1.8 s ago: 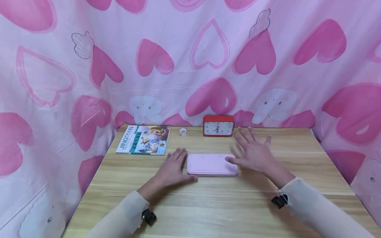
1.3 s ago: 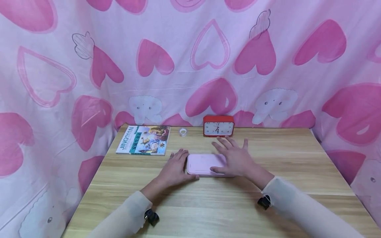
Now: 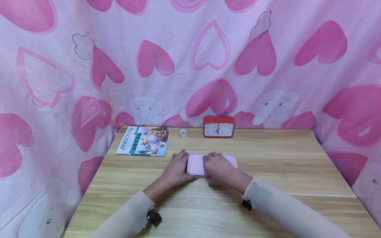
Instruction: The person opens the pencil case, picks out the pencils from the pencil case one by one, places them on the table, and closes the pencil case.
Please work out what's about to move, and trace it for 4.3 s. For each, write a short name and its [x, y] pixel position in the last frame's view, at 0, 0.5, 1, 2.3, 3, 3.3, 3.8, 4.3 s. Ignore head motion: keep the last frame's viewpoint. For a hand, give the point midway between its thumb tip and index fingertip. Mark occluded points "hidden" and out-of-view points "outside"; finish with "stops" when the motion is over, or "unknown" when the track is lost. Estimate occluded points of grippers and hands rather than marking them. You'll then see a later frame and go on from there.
right hand: [208, 171] [208, 171] [207, 171] [215, 149] [219, 156] [219, 160] stops

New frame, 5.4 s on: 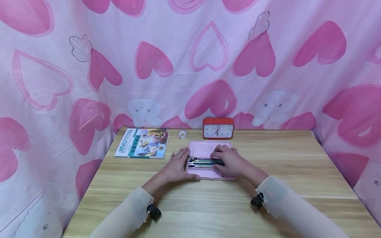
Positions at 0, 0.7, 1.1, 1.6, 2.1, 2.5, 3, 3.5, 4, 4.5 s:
red pencil: hidden [207, 159] [207, 159] [207, 158] [207, 158] [215, 156] [237, 149] [256, 151] [260, 153] [260, 154]
right hand: [212, 164] [211, 164] [211, 164] [210, 164] [210, 164] [214, 159] [235, 152] [253, 153] [259, 154] [256, 154]

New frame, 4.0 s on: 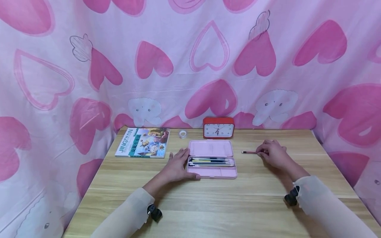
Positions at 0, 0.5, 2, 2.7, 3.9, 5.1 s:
green pencil: hidden hidden [207, 161] [208, 161] [243, 150] [261, 155]
right hand: [259, 154] [257, 153] [214, 163] [212, 161] [243, 152] [263, 156]

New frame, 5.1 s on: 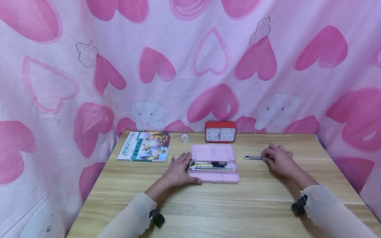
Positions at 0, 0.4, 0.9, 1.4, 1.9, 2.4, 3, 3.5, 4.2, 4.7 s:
right hand: [265, 160] [265, 160] [262, 158] [240, 158] [230, 168] [228, 170] [222, 169] [214, 169] [211, 168] [216, 164]

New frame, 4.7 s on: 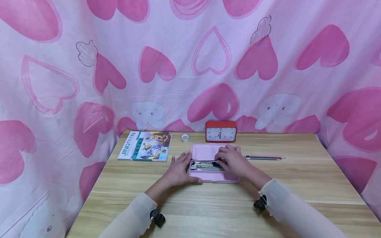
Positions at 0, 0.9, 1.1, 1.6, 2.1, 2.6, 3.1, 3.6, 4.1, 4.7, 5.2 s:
dark blue pencil: [214, 161] [241, 157] [248, 158] [261, 160] [265, 161] stops
right hand: [216, 164] [242, 159] [250, 160] [263, 161] [267, 162] [268, 162] [268, 163] [268, 163] [269, 163] [267, 162] [257, 159]

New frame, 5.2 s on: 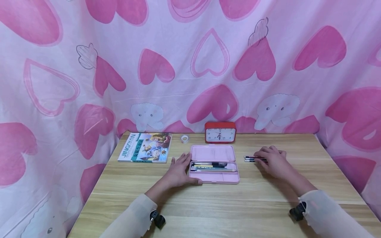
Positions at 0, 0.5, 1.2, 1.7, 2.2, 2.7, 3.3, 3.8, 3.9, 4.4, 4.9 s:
teal green pencil: hidden hidden hidden hidden hidden hidden [210, 165] [210, 165] [210, 164] [213, 160] [222, 158]
right hand: [256, 159] [241, 161] [230, 170] [229, 171] [228, 170] [224, 169] [212, 170] [212, 169] [213, 168] [218, 163] [225, 162]

